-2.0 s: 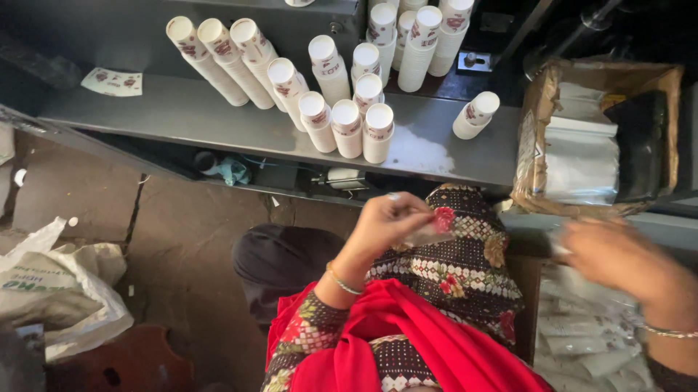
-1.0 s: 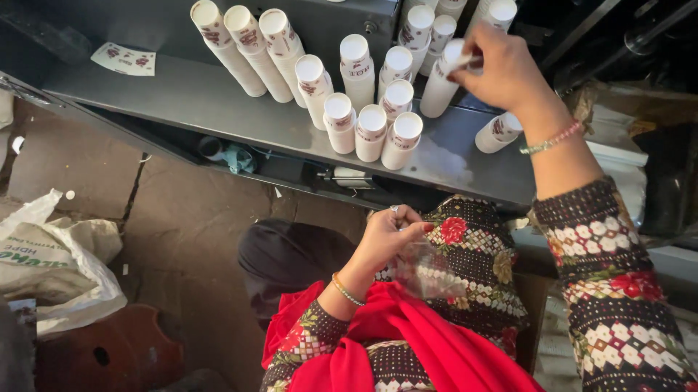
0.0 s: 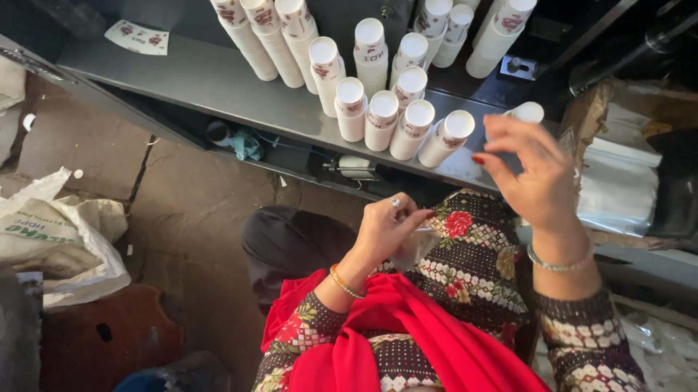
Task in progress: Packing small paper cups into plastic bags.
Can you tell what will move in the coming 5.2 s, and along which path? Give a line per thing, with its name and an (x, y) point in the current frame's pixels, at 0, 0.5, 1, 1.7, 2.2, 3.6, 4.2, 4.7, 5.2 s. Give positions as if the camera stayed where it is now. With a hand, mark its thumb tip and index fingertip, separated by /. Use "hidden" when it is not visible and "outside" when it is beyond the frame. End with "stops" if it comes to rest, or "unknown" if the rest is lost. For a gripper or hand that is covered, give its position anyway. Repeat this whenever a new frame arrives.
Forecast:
clear plastic bag: (414, 246) (430, 246) (434, 241) (477, 245) (474, 220) (466, 269) hidden hidden hidden
stack of paper cups: (445, 138) (445, 138) (445, 138) (445, 138) (445, 138) (469, 262) hidden hidden hidden
left hand: (431, 214)/(413, 216) (421, 209)/(412, 212) (394, 201)/(410, 207) (415, 214)/(429, 212) (444, 228)/(438, 225) (493, 251)/(488, 231) (501, 150)/(490, 151) (508, 149)/(499, 150) (490, 147)/(485, 145)
right hand: (470, 160)/(487, 149) (468, 160)/(477, 155) (443, 236)/(447, 241) (454, 225)/(451, 223) (440, 192)/(442, 196) (493, 263)/(504, 249) unknown

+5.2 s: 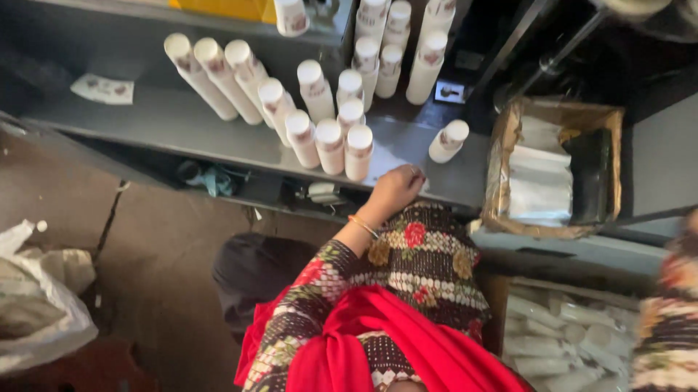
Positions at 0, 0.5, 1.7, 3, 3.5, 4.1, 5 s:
short stack of paper cups: (448, 142) (448, 142) (448, 142) (423, 180) (381, 172) (374, 172) (375, 125)
stack of paper cups: hidden (386, 222) (395, 164) (364, 107) stops
left hand: (423, 180)/(419, 178) (325, 206)/(334, 207) (353, 197)/(354, 199) (381, 194)/(376, 194) (350, 203)/(349, 199) (369, 186)/(371, 203) (396, 185)/(394, 182)
right hand: (615, 167)/(617, 120) (418, 213)/(414, 203) (373, 197)/(375, 173) (407, 201)/(420, 177) (374, 198)/(378, 177) (370, 182)/(368, 151) (415, 52)/(428, 39)

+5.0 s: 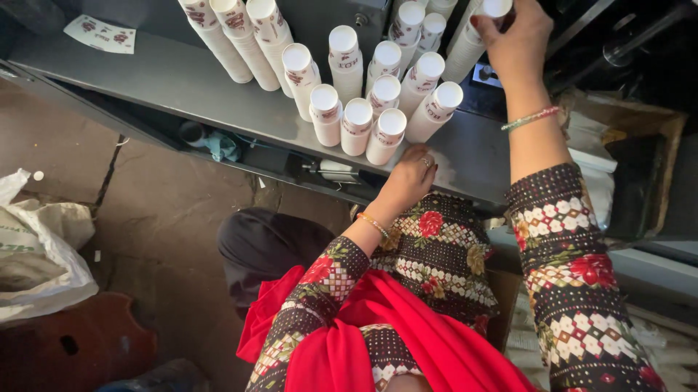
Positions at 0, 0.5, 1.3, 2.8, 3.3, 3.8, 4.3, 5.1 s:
stack of paper cups: (472, 41) (465, 159) (420, 151) (409, 112) stops
stack of paper cups: (465, 22) (465, 22) (465, 22) hidden (470, 152) (424, 151) (418, 145) (400, 156)
left hand: (434, 169)/(432, 165) (453, 181)/(438, 152) (393, 180)/(387, 183) (425, 165)/(424, 161) (445, 186)/(435, 155) (399, 185)/(378, 164) (387, 172)/(384, 182) (385, 177)/(383, 195)
right hand: (479, 19)/(497, 5) (487, 173)/(464, 145) (417, 177)/(428, 155) unknown

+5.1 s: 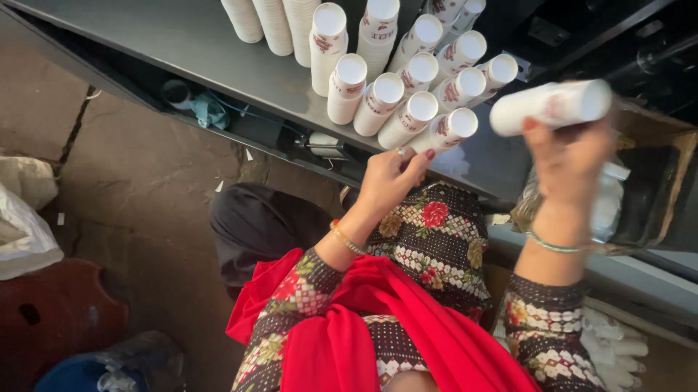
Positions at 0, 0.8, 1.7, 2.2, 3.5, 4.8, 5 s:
stack of paper cups: (443, 133) (500, 101) stops
short stack of paper cups: (549, 107) (500, 122) (536, 153) (541, 157) (485, 119) (495, 154) (497, 151)
stack of paper cups: (327, 48) (327, 48) (369, 159) (483, 164) (432, 141) (437, 135) (437, 135)
left hand: (429, 153)/(420, 173) (316, 79)/(299, 59) (368, 188)/(359, 161) (438, 178)/(429, 174) (421, 156)/(411, 166) (301, 64)/(287, 59) (320, 40)/(294, 27)
right hand: (520, 121)/(553, 98) (471, 131)/(516, 113) (494, 168)/(530, 140) (503, 166)/(548, 144) (448, 150)/(464, 116) (469, 169)/(494, 148) (469, 166)/(499, 146)

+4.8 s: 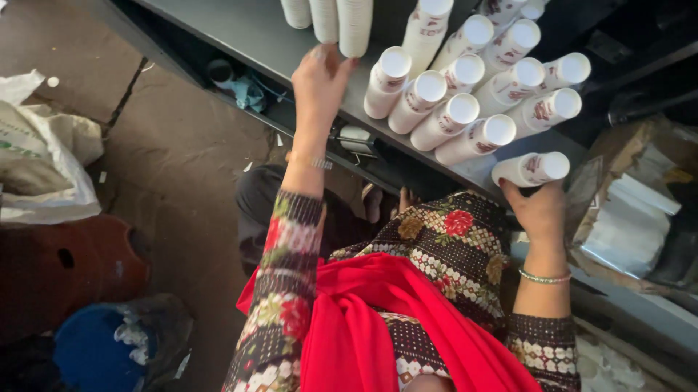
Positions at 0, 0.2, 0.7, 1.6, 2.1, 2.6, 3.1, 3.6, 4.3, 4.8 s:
short stack of paper cups: (530, 170) (532, 167) (562, 173) (582, 158) (581, 156) (661, 184) (543, 181) (478, 148) (483, 141) (479, 137)
stack of paper cups: (476, 140) (476, 140) (476, 140) (476, 140) (476, 140) (476, 140) (502, 114) (510, 100) stops
stack of paper cups: (354, 27) (361, 18) (379, 125) (504, 165) (494, 163) (512, 162) (550, 124) stops
stack of paper cups: (325, 21) (325, 21) (325, 21) (325, 21) (325, 21) (325, 21) (325, 21) (325, 21) (325, 21) outside
left hand: (352, 60)/(340, 54) (373, 41)/(349, 27) (380, 151)/(360, 134) (468, 185)/(466, 179) (490, 174)/(477, 193) (489, 182)/(460, 183) (498, 156)/(480, 161) (443, 175)/(433, 180) (471, 157)/(459, 175) (335, 20)/(320, 17)
right hand: (501, 182)/(529, 164) (501, 178)/(535, 163) (520, 187)/(551, 167) (521, 176)/(550, 140) (516, 179)/(544, 141) (590, 184)/(646, 155) (513, 195)/(534, 167) (457, 172)/(473, 145) (493, 149)/(507, 137) (542, 199)/(544, 195)

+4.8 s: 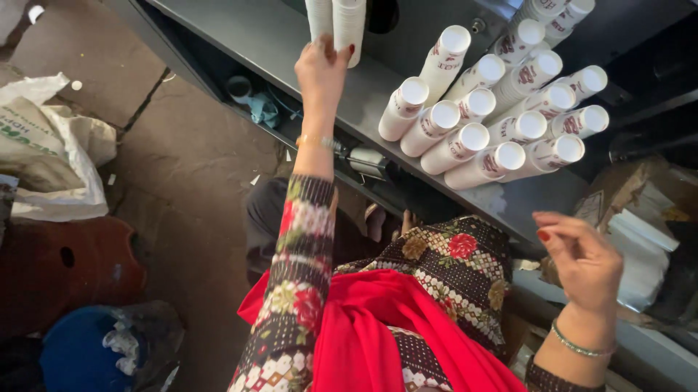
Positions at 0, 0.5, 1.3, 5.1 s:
stack of paper cups: (349, 30) (345, 85) (522, 191) (600, 216)
left hand: (353, 50)/(339, 45) (365, 121)/(340, 103) (484, 213)/(471, 212) outside
right hand: (544, 231)/(546, 227) (539, 249)/(538, 244) (518, 203)/(547, 176) outside

